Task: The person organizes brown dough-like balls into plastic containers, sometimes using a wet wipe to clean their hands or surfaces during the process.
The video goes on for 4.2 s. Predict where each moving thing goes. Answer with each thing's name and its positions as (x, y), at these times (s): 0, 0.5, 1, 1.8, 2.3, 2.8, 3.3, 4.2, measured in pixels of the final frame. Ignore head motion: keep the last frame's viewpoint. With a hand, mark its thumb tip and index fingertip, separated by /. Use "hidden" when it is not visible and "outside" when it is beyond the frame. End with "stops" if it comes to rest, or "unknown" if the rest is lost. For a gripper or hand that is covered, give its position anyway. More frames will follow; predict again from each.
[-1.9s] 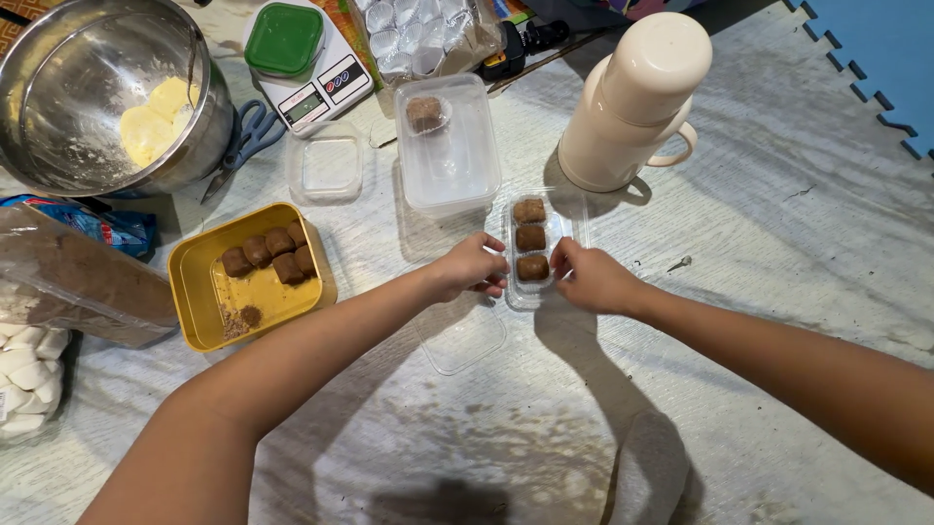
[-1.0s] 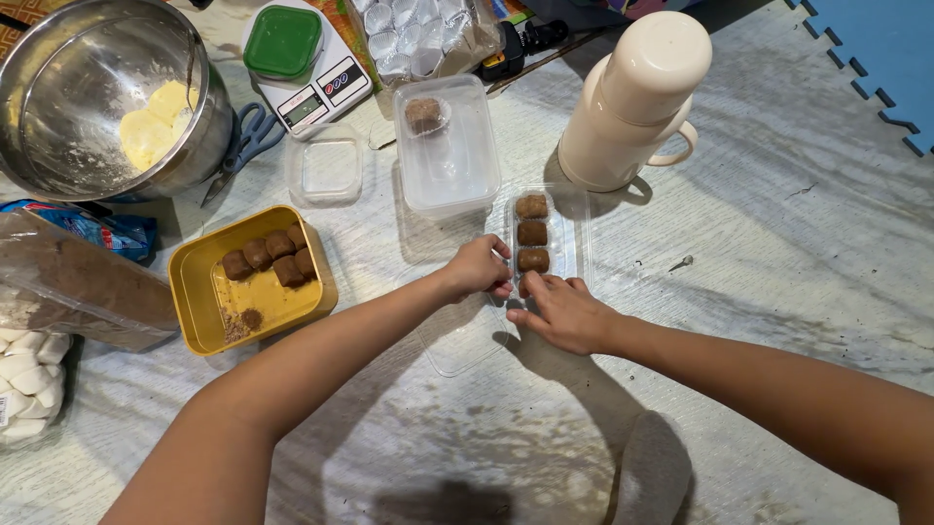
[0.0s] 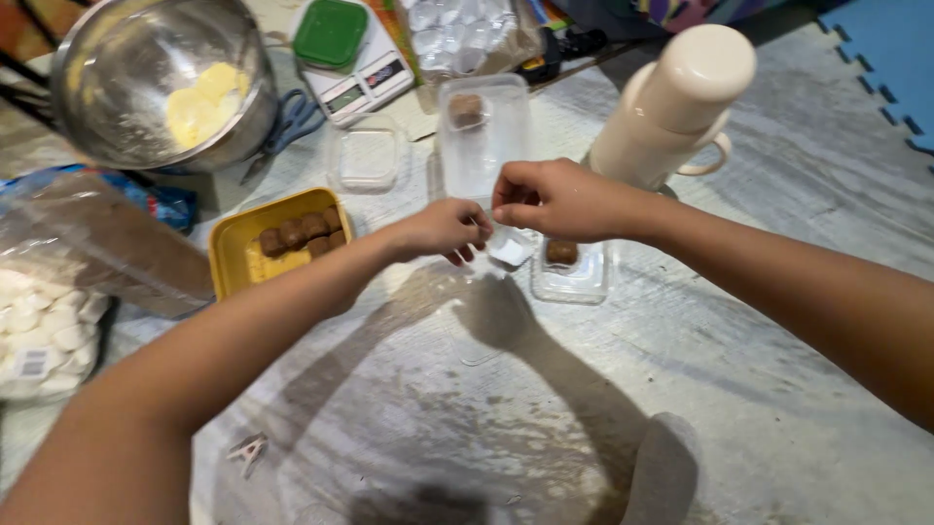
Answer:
white paper cup liner: (509, 248) (509, 248) (509, 248) (509, 248) (506, 261) (502, 263) (544, 261) (552, 286)
left hand: (485, 232)/(486, 234) (228, 226)/(228, 219) (322, 209)/(323, 204) (492, 263)/(505, 258) (485, 256)/(495, 255) (495, 256)/(504, 255) (541, 271)/(531, 265) (545, 307)/(545, 294)
right hand: (500, 216)/(505, 208) (329, 245)/(326, 225) (337, 238)/(335, 221) (527, 279)/(528, 270) (525, 271)/(523, 264) (538, 271)/(536, 261) (606, 288)/(587, 289) (585, 292)/(574, 271)

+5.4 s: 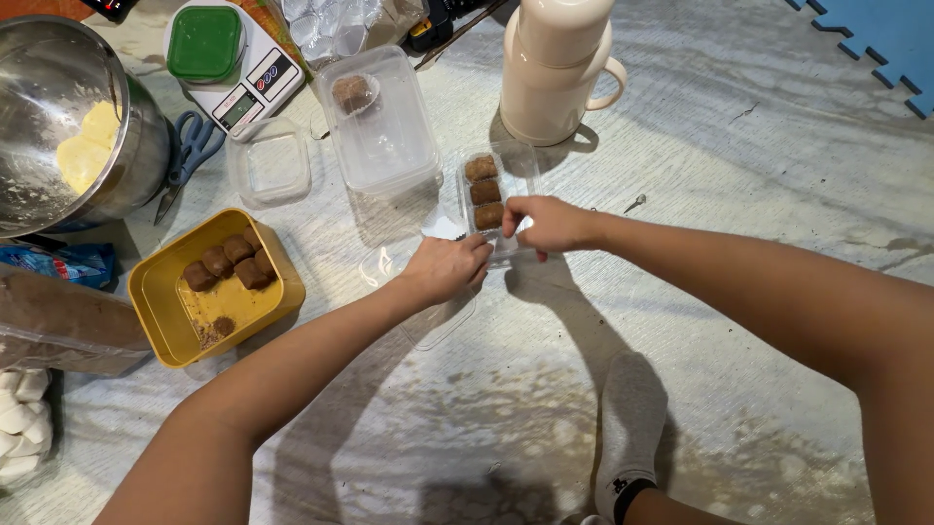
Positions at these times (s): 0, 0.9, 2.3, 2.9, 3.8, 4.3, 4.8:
brown dough ball: (251, 273) hidden hidden (227, 257) (521, 221) (515, 229) (443, 237)
left hand: (483, 267)/(483, 251) (298, 274)/(302, 272) (171, 245)/(170, 235) (170, 188)/(175, 173) (471, 241)/(473, 229) (485, 243)/(483, 240) (406, 242)/(407, 229)
right hand: (525, 242)/(510, 234) (340, 273)/(337, 269) (231, 293)/(237, 281) (227, 286)/(226, 250) (539, 228)/(508, 216) (534, 232)/(505, 224) (459, 244)/(433, 224)

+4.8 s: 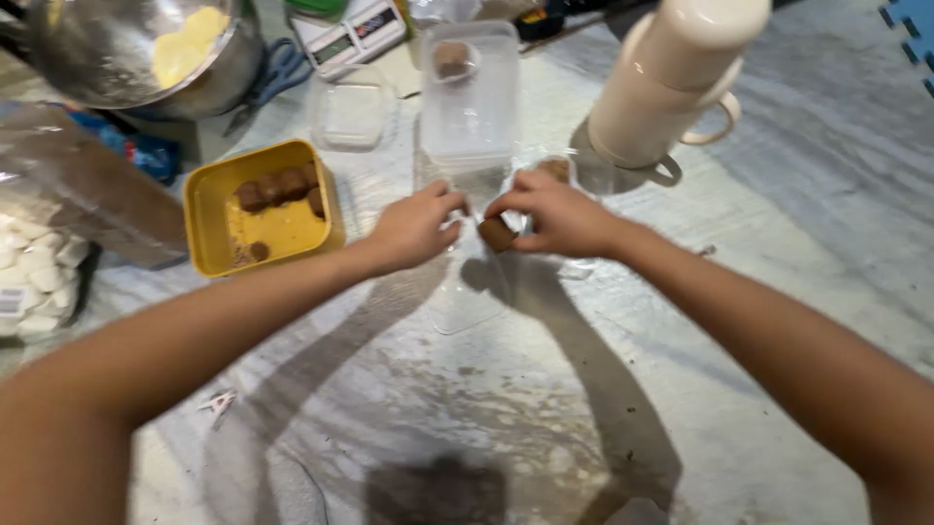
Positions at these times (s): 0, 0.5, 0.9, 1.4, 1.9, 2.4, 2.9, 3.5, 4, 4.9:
brown dough ball: (498, 233) (279, 213) (291, 220) (300, 214) stops
clear rectangular plastic lid: (467, 287) (467, 287) (467, 287) (447, 286) (453, 298) (505, 235) (589, 254) (574, 213) (565, 209) (582, 201)
left hand: (459, 228)/(463, 215) (250, 221)/(251, 216) (248, 226)/(254, 219) (440, 334)/(439, 302) (448, 350)/(451, 338) (520, 196)/(502, 191) (535, 187)/(533, 188) (530, 204)/(524, 179) (515, 205)/(511, 183) (444, 121)/(430, 126)
right hand: (514, 245)/(493, 217) (299, 228)/(288, 201) (298, 220)/(287, 199) (460, 253)/(454, 227) (543, 252)/(540, 226) (652, 194)/(647, 169) (672, 164)/(681, 146) (609, 186)/(634, 164) (592, 204)/(603, 170) (522, 184)/(516, 152)

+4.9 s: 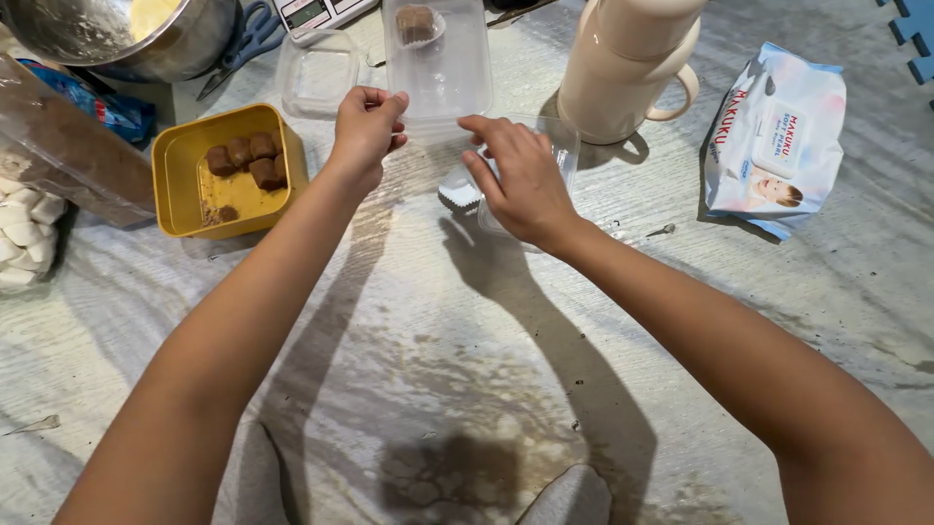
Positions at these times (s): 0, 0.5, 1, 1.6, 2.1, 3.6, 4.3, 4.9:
clear plastic container with one dough ball: (439, 55) (460, 163) (423, 298) (423, 284) stops
pack of wet wipes: (776, 139) (776, 139) (776, 139) (790, 124) (759, 155) (672, 201) (685, 210) (679, 208)
left hand: (405, 93)/(392, 99) (407, 191)/(399, 194) (379, 253)/(380, 241) (692, 211)/(721, 188) (690, 243)/(697, 230) (668, 211)/(692, 199) (672, 211)/(675, 203) (676, 197)/(680, 180)
right hand: (468, 158)/(464, 125) (452, 177)/(446, 145) (418, 241)/(403, 207) (776, 135)/(810, 108) (742, 191)/(777, 162) (740, 194)/(766, 172) (732, 194)/(756, 170) (721, 195)/(757, 166)

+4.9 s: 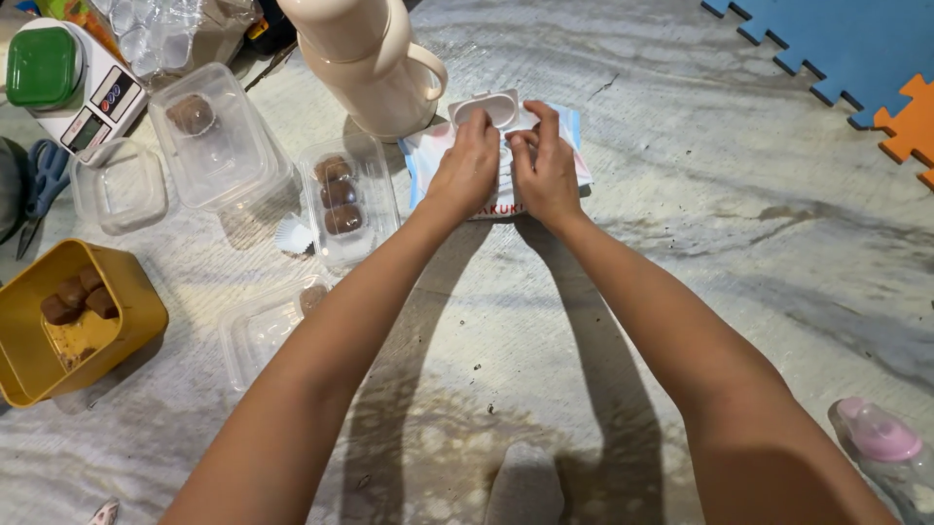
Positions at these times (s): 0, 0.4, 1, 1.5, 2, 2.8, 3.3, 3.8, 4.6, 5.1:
pack of wet wipes: (493, 163) (488, 162) (494, 166) (492, 168) (516, 156) (535, 92) (578, 141) (592, 135) stops
white wet wipe: hidden (457, 132) (412, 223) (433, 259) (445, 235) (573, 234) (529, 263) (445, 247) (256, 259) (206, 213)
left hand: (494, 155)/(490, 138) (400, 106)/(408, 109) (475, 161)/(447, 82) (468, 202)/(423, 172) (464, 164)/(453, 154) (609, 116)/(614, 106) (548, 203)/(551, 207) (425, 163)/(434, 177) (187, 241)/(182, 222) (226, 247)/(219, 232)
right hand: (518, 138)/(530, 103) (520, 126)/(538, 89) (488, 90)/(504, 34) (460, 128)/(449, 86) (500, 122)/(514, 93) (638, 46)/(652, 52) (545, 145)/(551, 96) (431, 123)/(431, 103) (168, 207)/(206, 199) (280, 259)/(297, 234)

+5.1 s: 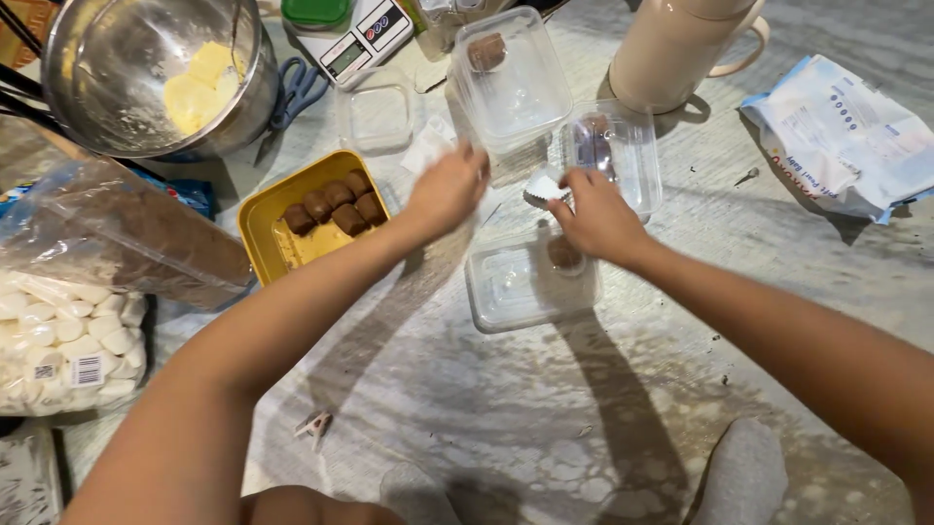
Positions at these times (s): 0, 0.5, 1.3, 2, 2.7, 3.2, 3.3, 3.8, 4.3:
clear plastic container with one dough ball: (531, 281) (500, 247) (488, 268) (506, 265) (525, 243) (523, 254) stops
white paper cup liner: (544, 187) (544, 187) (544, 187) (544, 187) (544, 187) (555, 175) (557, 172) (567, 160) (564, 154)
left hand: (483, 183)/(477, 168) (461, 229)/(452, 222) (438, 250)/(443, 237) (464, 243)/(464, 252) (485, 242)/(482, 263) (551, 170)/(556, 163) (561, 165)/(564, 160) (563, 174)/(556, 160) (562, 156)/(562, 148)
right hand: (550, 202)/(563, 181) (536, 207)/(550, 186) (501, 194)/(525, 162) (509, 248)/(510, 192) (594, 190)/(604, 132) (653, 210)/(606, 212) (635, 216)/(599, 201) (605, 170)/(598, 137) (607, 155)/(604, 123)

